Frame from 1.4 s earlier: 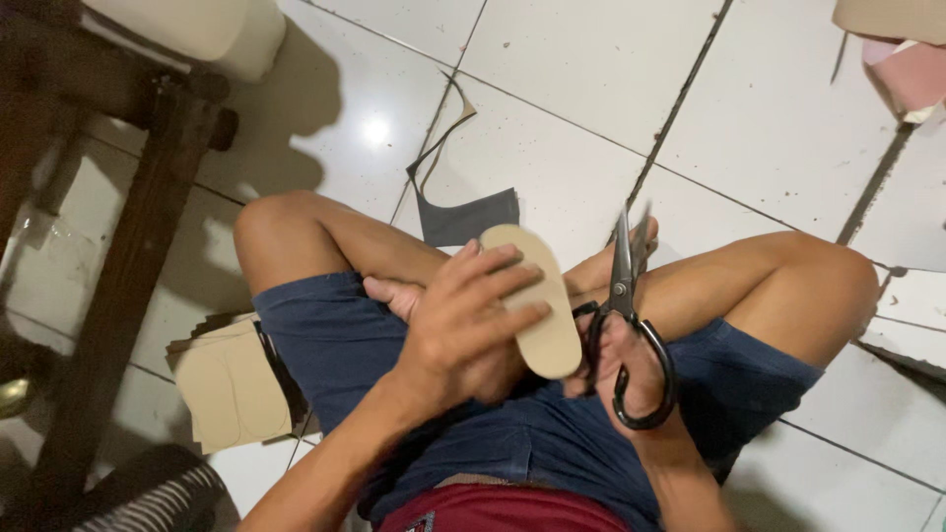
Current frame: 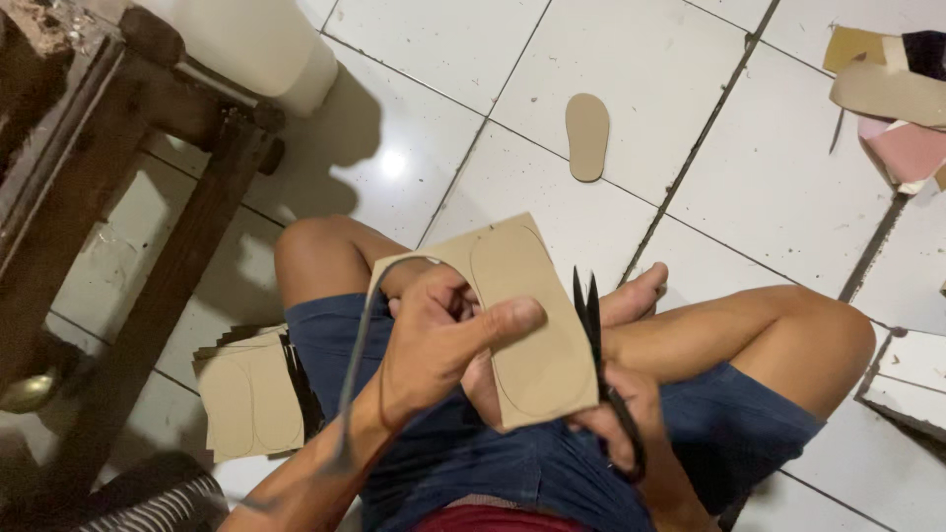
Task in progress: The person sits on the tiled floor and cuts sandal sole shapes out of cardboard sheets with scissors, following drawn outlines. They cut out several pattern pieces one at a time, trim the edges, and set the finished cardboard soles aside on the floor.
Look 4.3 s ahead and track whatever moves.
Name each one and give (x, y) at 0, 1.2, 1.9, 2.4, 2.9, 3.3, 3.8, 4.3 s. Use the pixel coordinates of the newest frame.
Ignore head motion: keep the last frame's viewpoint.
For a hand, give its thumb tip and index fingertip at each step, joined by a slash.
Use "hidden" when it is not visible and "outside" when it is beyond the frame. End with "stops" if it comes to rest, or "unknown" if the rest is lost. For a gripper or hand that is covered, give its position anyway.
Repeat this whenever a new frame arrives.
black-handled scissors: (599, 369) (587, 401) (573, 395) (588, 373) (571, 378) (570, 383) (563, 385) (558, 392)
cardboard sheet with drawn sole outline: (529, 325) (528, 418) (483, 432) (479, 339) (461, 354) (457, 348) (455, 326) (453, 311)
left hand: (515, 302)/(528, 293) (540, 361)/(506, 405) (528, 379)/(451, 397) (539, 320)/(530, 335) (511, 344)/(527, 355) (509, 345)/(522, 368) (507, 347)/(513, 370) (501, 348)/(503, 357)
right hand: (578, 391)/(567, 387) (555, 407)/(552, 383) (553, 440)/(545, 389) (565, 424)/(557, 392) (570, 426)/(537, 382) (567, 436)/(539, 393) (568, 442)/(531, 394) (568, 453)/(531, 399)

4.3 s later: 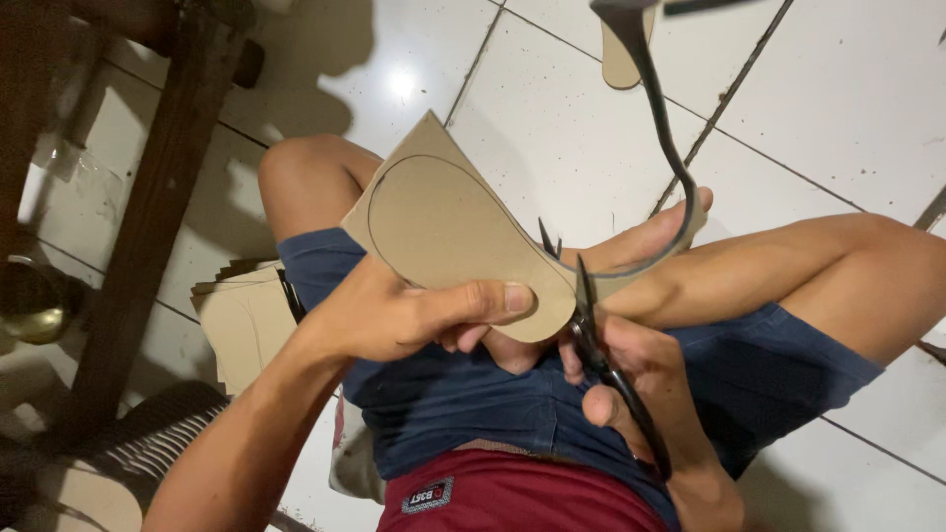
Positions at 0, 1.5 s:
black-handled scissors: (587, 337) (601, 352)
cardboard sheet with drawn sole outline: (461, 244) (527, 301)
right hand: (599, 410)/(554, 342) (567, 377)/(572, 344)

